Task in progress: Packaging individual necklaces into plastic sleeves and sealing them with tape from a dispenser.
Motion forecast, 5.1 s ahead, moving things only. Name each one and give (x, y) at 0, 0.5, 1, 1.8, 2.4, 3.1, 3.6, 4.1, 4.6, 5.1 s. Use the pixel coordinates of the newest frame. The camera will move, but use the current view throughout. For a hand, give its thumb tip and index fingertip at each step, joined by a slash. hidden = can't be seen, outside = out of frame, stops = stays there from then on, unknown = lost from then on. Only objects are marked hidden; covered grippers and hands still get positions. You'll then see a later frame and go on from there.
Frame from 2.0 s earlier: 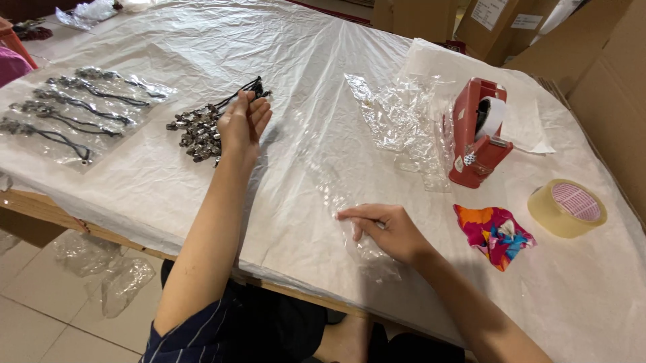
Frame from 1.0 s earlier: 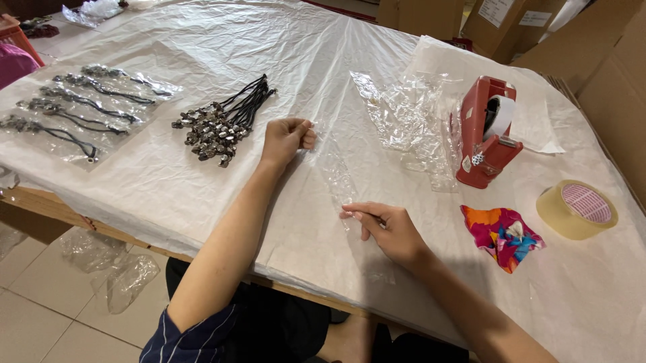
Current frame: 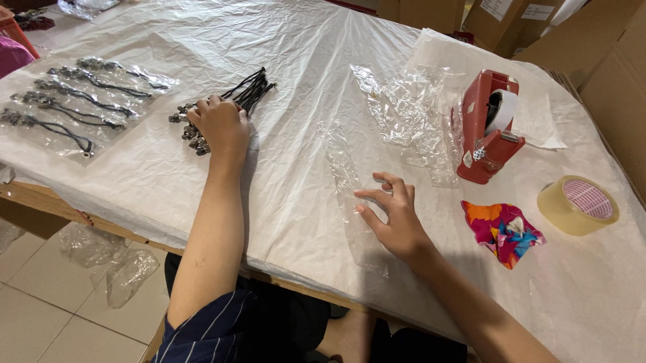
beaded black cord necklace: (230, 99) (239, 70) (223, 73) (212, 78) (218, 78) (216, 71) (205, 60) (207, 51) (210, 37) (102, 52)
beaded black cord necklace: hidden hidden hidden hidden hidden hidden hidden (241, 112) (241, 112) (231, 154)
left hand: (243, 114)/(238, 114) (228, 72)/(226, 71) (211, 73)/(210, 69) (190, 71)/(190, 69) (202, 67)/(203, 66) (202, 48)/(205, 44) (189, 2)/(191, 5) unknown
right hand: (359, 209)/(356, 197) (361, 204)/(358, 192) (357, 207)/(352, 194) (356, 209)/(351, 194) (354, 209)/(350, 194) (352, 212)/(349, 196) (352, 213)/(349, 196) (352, 213)/(348, 197) (283, 161)/(281, 128) (262, 106)/(270, 122)

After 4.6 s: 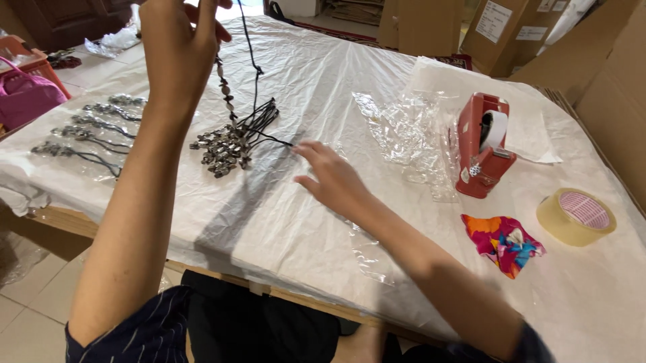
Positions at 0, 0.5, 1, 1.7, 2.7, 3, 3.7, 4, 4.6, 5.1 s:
beaded black cord necklace: (236, 79) (152, 95) (151, 143) (143, 214) (193, 206) (324, 141) (425, 108) (417, 114) (398, 114) (410, 116)
beaded black cord necklace: (257, 139) (249, 175) (253, 144) (265, 129) (264, 152) stops
left hand: outside/(226, 11) (87, 0)/outside (64, 110)/(69, 106) (69, 159)/(74, 159) (169, 195)/(174, 184) (283, 157)/(277, 128) (371, 137)/(371, 133) (361, 144)/(362, 126) (347, 130)/(338, 112) (354, 135)/(349, 129)
right hand: (296, 180)/(293, 151) (277, 132)/(283, 146) (269, 54)/(270, 54) (246, 48)/(252, 48) (233, 199)/(212, 156) (354, 150)/(344, 150) (501, 56)/(506, 35) (492, 78)/(490, 64) (467, 110)/(469, 93) (479, 105)/(485, 90)

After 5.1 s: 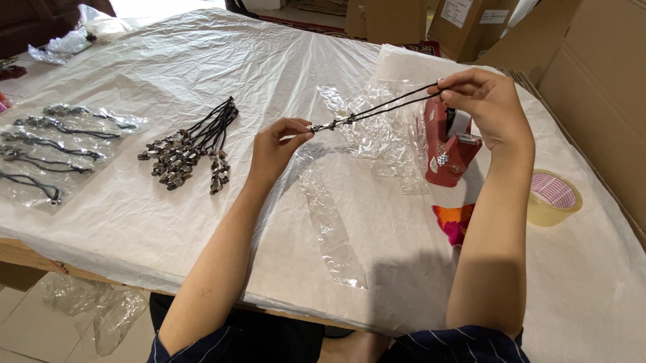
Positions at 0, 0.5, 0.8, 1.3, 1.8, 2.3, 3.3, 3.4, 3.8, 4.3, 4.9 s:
clear plastic sleeve: (327, 222) (327, 222) (327, 222) (327, 222) (327, 222) (327, 222) (316, 185) (308, 180) (308, 152) (311, 138) (318, 141)
beaded black cord necklace: (368, 113) (369, 113) (365, 123) (318, 163) (311, 139) (314, 160) (428, 90) (453, 85) (369, 90) (389, 185) (391, 191)
left hand: (314, 136)/(307, 130) (314, 138)/(309, 129) (311, 135)/(308, 126) (306, 133)/(304, 122) (300, 131)/(297, 121) (297, 139)/(285, 123) (309, 161)/(305, 147) (313, 163)/(310, 150) (326, 186)/(321, 156) (335, 206)/(331, 166) (329, 179)/(329, 173)
right hand: (436, 98)/(441, 81) (441, 94)/(446, 81) (433, 108)/(433, 95) (318, 149)/(320, 111) (312, 137)/(311, 148) (316, 162)/(317, 168) (451, 26)/(431, 36) (487, 13)/(460, 23) (390, 104)/(370, 109) (359, 170)/(355, 170) (365, 174)/(360, 163)

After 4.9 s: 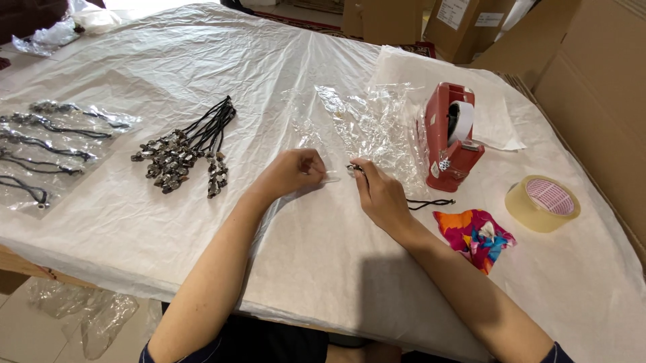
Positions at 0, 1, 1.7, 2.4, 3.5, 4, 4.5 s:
clear plastic sleeve: (311, 139) (309, 144) (311, 143) (312, 142) (326, 142) stops
left hand: (322, 177)/(322, 171) (327, 186)/(327, 179) (328, 183)/(330, 179) (339, 180)/(341, 173) (345, 166)/(347, 169) (347, 167)/(350, 170) (343, 162)/(346, 164)
right hand: (357, 173)/(353, 162) (343, 189)/(341, 183) (349, 182)/(347, 177) (354, 172)/(351, 170) (360, 168)/(355, 167) (363, 173)/(359, 174) (352, 170)/(355, 165)

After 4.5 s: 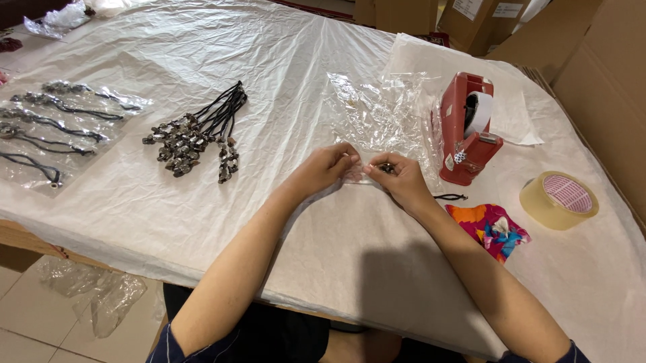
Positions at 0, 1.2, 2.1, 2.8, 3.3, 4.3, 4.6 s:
clear plastic sleeve: (341, 136) (339, 130) (339, 132) (335, 128) (322, 124) (320, 124) (311, 121)
left hand: (356, 157)/(358, 158) (356, 161)/(360, 153) (359, 175)/(363, 165) (355, 162)/(356, 156) (351, 163)/(347, 153) stops
right hand: (364, 165)/(368, 160) (374, 159)/(369, 158) (363, 171)/(367, 162) (371, 157)/(373, 149) (380, 153)/(375, 148) (362, 167)/(362, 158) (359, 174)/(361, 167)

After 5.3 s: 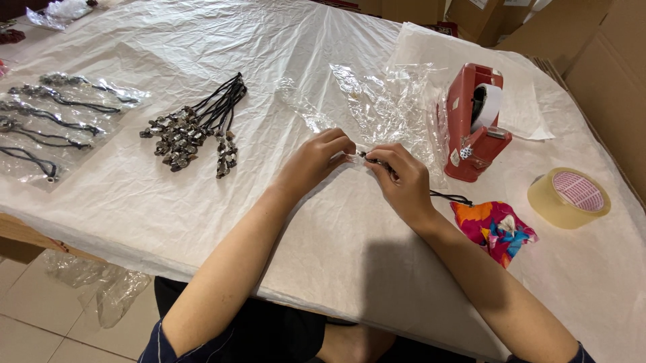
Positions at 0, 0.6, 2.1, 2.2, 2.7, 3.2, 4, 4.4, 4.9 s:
clear plastic sleeve: (311, 115) (317, 112) (311, 116) (311, 119) (301, 120) (297, 123) (289, 128) (294, 123) (292, 123)
left hand: (352, 158)/(348, 155) (353, 156)/(350, 150) (358, 156)/(361, 153) (359, 161)/(363, 153) (354, 157)/(358, 148) (357, 163)/(361, 152) (361, 166)/(364, 154) (356, 157)/(357, 148) (356, 159)/(357, 152)

